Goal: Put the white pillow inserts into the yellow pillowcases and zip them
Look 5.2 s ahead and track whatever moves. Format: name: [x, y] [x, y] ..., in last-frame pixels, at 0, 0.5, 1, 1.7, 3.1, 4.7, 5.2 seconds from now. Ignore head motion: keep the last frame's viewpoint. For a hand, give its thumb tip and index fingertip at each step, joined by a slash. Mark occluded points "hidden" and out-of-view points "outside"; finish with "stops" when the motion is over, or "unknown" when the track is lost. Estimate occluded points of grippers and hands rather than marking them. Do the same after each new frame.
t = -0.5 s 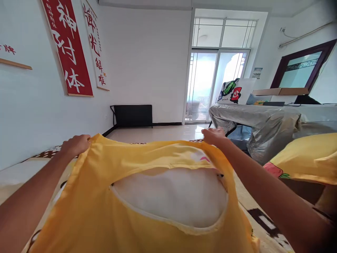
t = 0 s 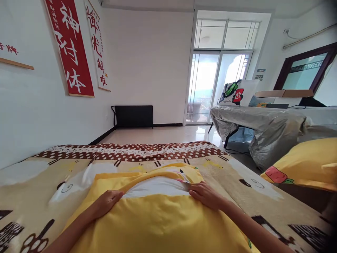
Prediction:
yellow pillowcase: [155, 218] [146, 215] [143, 217] [150, 221] [163, 196] [165, 199] [167, 197]
white pillow insert: [155, 188] [149, 189] [142, 190] [128, 191] [132, 198] [136, 195] [139, 195]
left hand: [125, 192]/[120, 205] [99, 176]/[89, 183] unknown
right hand: [187, 192]/[189, 198] [195, 169]/[205, 176] [180, 197]/[184, 206] [173, 186]/[171, 179] [190, 170]/[186, 164] [201, 172]/[196, 168] [194, 169]/[193, 163]

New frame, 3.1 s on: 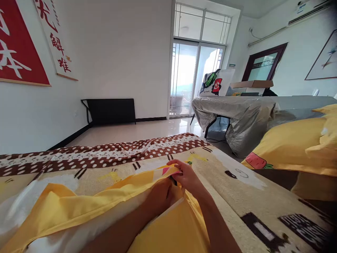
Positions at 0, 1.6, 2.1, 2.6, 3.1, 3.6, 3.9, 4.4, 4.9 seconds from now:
yellow pillowcase: [137, 218] [140, 221] [141, 220] [143, 225] stops
white pillow insert: [87, 232] [93, 229] [97, 228] [95, 231] [96, 230] [84, 239] [94, 230] stops
left hand: [172, 190]/[173, 191] [174, 188]/[174, 189] [174, 186]/[180, 173] [171, 178]/[175, 172] [171, 181]/[175, 171] [176, 184]/[181, 183] [172, 182]/[178, 172] unknown
right hand: [172, 174]/[167, 166] [186, 173]/[179, 169] [178, 171]/[175, 164] [181, 170]/[175, 168] [174, 171]/[171, 168] [175, 176]/[167, 173] [175, 171]/[171, 168] [175, 175]/[166, 166] [175, 170]/[167, 166]

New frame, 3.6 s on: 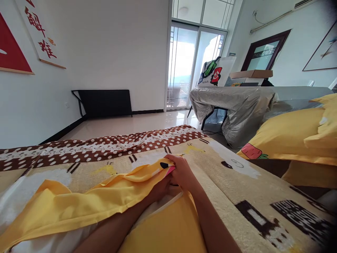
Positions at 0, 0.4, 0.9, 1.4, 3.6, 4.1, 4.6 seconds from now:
yellow pillowcase: [140, 218] [141, 218] [140, 217] [141, 218] [126, 197] stops
white pillow insert: [76, 238] [88, 227] [88, 227] [88, 227] hidden hidden hidden
left hand: [174, 177]/[178, 176] [169, 176]/[175, 165] unknown
right hand: [173, 169]/[164, 166] [173, 165]/[168, 162] [173, 168]/[163, 160] [172, 163]/[165, 160] [173, 161]/[171, 166] unknown

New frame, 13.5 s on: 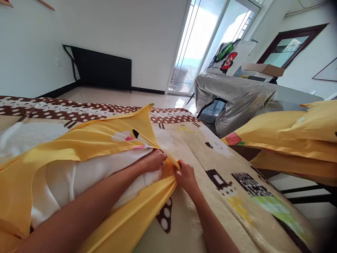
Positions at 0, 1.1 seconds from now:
left hand: [162, 163]/[163, 165] [167, 165]/[169, 169]

